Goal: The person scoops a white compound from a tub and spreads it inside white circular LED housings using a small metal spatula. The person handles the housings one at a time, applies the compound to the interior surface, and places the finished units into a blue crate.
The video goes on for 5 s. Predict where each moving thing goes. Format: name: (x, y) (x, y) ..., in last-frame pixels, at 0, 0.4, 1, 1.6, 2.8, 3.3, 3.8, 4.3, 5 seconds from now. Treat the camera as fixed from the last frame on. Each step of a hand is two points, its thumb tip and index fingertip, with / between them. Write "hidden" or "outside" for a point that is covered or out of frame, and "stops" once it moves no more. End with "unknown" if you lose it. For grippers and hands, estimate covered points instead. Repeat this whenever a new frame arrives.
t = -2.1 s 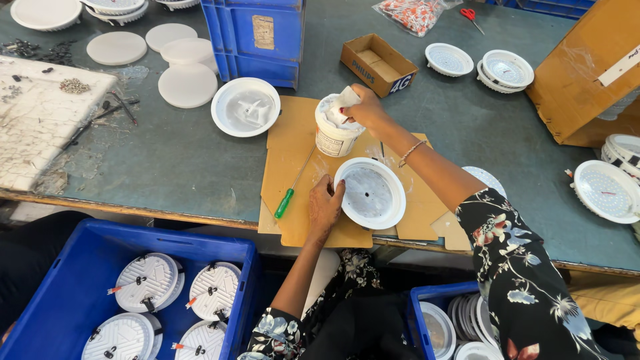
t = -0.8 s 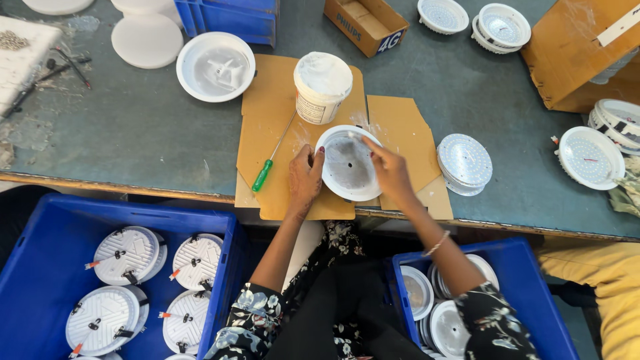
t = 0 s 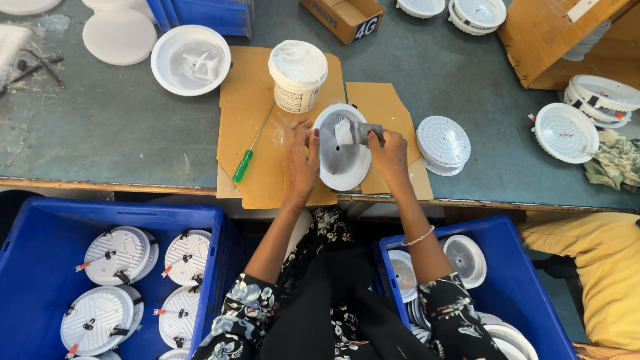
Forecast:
small metal spatula: (368, 133) (377, 128) (351, 154) (358, 146) (359, 183) (353, 155) (368, 123) (387, 133) (392, 118)
white round LED housing: (341, 147) (358, 151) (354, 144) (350, 144) (356, 150) (353, 147) (358, 137) (369, 138) (379, 138)
left hand: (314, 131)/(314, 135) (348, 137)/(343, 114) (343, 112)/(339, 120) (338, 107)/(333, 118) (338, 126)/(340, 114) (331, 125)/(334, 113) (340, 119)/(341, 122) (350, 126)/(348, 111) (354, 119)/(357, 111)
right hand: (368, 134)/(370, 139) (369, 132)/(373, 136) (351, 170)/(340, 156) (376, 160)/(366, 146) (359, 183)/(352, 168) (362, 161)/(351, 150) (372, 132)/(372, 120) (380, 134)/(385, 140) (388, 122)/(391, 121)

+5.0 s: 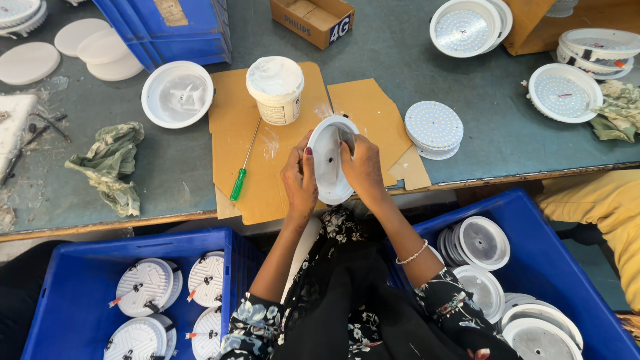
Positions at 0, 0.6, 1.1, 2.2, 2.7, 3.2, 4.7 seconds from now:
small metal spatula: (346, 139) (335, 162) (325, 181) (337, 166) (319, 165) (419, 146) (336, 54)
white round LED housing: (333, 159) (335, 156) (331, 154) (332, 155) (333, 151) (339, 133) (339, 133)
round LED circuit plate: (433, 125) (433, 125) (433, 125) (433, 125) (433, 125) (433, 125) (260, 128)
left hand: (307, 149)/(312, 141) (307, 142)/(314, 133) (304, 144)/(309, 137) (304, 145)/(306, 133) (302, 145)/(306, 137) (305, 138)/(304, 138) (220, 137)/(274, 111)
right hand: (342, 143)/(345, 141) (356, 190)/(341, 180) (325, 188)/(327, 160) (344, 176)/(339, 164) (335, 177)/(320, 161) (422, 148)/(417, 141) (343, 61)/(341, 50)

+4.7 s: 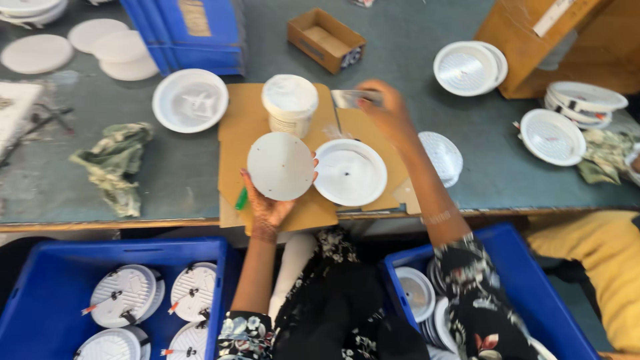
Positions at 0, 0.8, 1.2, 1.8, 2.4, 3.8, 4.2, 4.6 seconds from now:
small metal spatula: (355, 98) (296, 89) (294, 80) (300, 84) (299, 142) (370, 154) (382, 167) (381, 168)
round LED circuit plate: (280, 166) (285, 162) (285, 161) (282, 162) (280, 160) (344, 172) (357, 177) (359, 178)
left hand: (235, 168)/(288, 145) (245, 164)/(289, 145) (244, 163)/(285, 144) (241, 165)/(287, 145) (242, 165)/(276, 147) (347, 170)/(348, 140) (353, 170)/(356, 148) (359, 172)/(359, 150)
right hand: (361, 105)/(360, 95) (303, 97)/(295, 83) (300, 92)/(288, 77) (304, 87)/(306, 78) (307, 153)/(301, 137) (366, 160)/(367, 154) (379, 170)/(378, 163) (375, 172)/(375, 167)

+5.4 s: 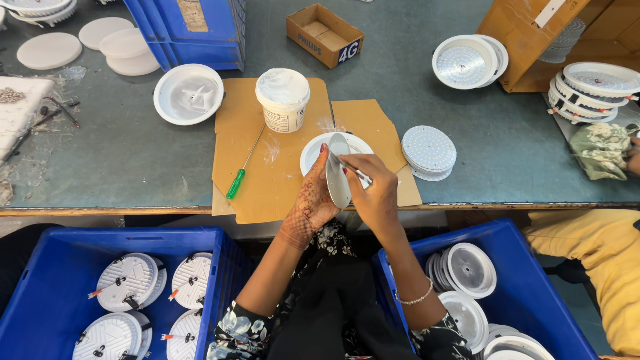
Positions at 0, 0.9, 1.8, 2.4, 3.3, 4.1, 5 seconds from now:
small metal spatula: (353, 171) (355, 213) (374, 198) (356, 191) (374, 185) (373, 171) (371, 199)
round LED circuit plate: (338, 171) (333, 181) (334, 182) (335, 173) (338, 177) (348, 189) (348, 183)
left hand: (319, 146)/(351, 151) (306, 148)/(347, 149) (300, 158)/(346, 156) (311, 158)/(338, 155) (314, 170)/(340, 160) (345, 190)/(347, 161) (325, 171)/(357, 170)
right hand: (348, 171)/(343, 155) (359, 211)/(346, 201) (375, 200)/(366, 190) (361, 198)/(355, 184) (365, 190)/(365, 182) (363, 174)/(365, 171) (362, 196)/(357, 184)

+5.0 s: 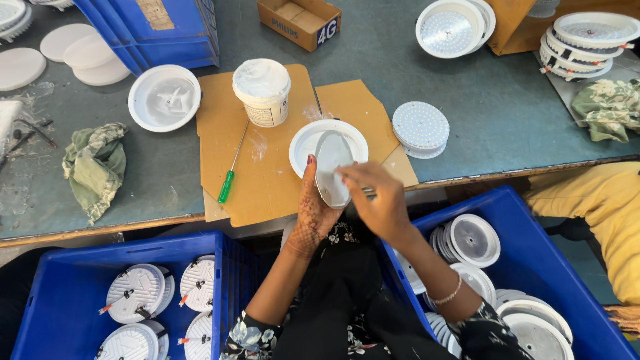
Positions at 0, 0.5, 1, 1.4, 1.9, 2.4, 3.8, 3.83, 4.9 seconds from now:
small metal spatula: (355, 182) (343, 200) (373, 170) (350, 167) (342, 131) (319, 162) (301, 170) (300, 173) (482, 122)
round LED circuit plate: (333, 168) (334, 164) (321, 157) (314, 147) (303, 148) (307, 153) (308, 156) (309, 156) (325, 159)
left hand: (308, 158)/(341, 153) (301, 150)/(341, 146) (285, 144)/(325, 133) (297, 146)/(306, 125) (278, 148)/(296, 133) (277, 154)/(307, 136) (271, 153)/(315, 136) (270, 153)/(314, 137) (314, 164)/(288, 140)
right hand: (346, 180)/(339, 169) (341, 197)/(332, 188) (365, 177)/(364, 167) (342, 174)/(347, 169) (338, 136)/(334, 131) (330, 171)/(318, 157) (314, 181)/(302, 159) (319, 182)/(308, 161) (488, 125)/(486, 120)

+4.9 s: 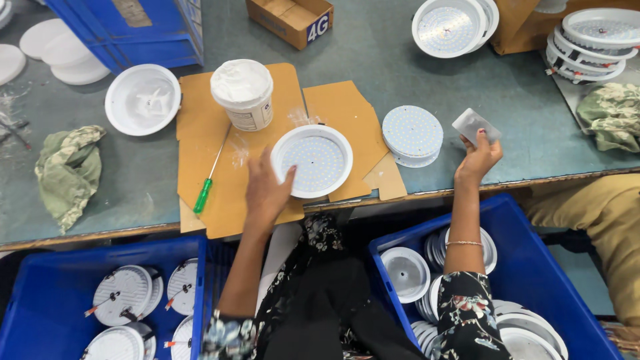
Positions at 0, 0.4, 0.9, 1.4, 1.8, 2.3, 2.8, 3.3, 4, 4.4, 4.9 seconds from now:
small metal spatula: (476, 127) (469, 130) (463, 133) (463, 129) (465, 123) (465, 122) (468, 122) (470, 131) outside outside outside
white round LED housing: (311, 161) (312, 160) (366, 59) (448, 26) (448, 26) (448, 26) (448, 26) hidden hidden hidden hidden
round LED circuit plate: (312, 163) (309, 163) (364, 58) (447, 28) (447, 28) (447, 28) (447, 28) hidden hidden hidden hidden
white round LED housing: hidden hidden hidden hidden hidden hidden hidden hidden outside outside (528, 349)
left hand: (297, 170)/(270, 145) (285, 176)/(279, 165) (355, 69)/(339, 60) (285, 93)/(304, 73) (255, 184)/(226, 143) (242, 177)/(219, 155) (238, 167)/(215, 153) (238, 177)/(224, 167) (208, 176)/(210, 165) (243, 185)/(223, 177) (255, 181)/(253, 165)
right hand: (482, 130)/(481, 125) (478, 132)/(476, 128) (471, 133)/(467, 130) (471, 130)/(469, 127) (471, 123)/(469, 120) (473, 125)/(469, 119) (478, 125)/(474, 121) (479, 132)/(474, 130) outside outside outside

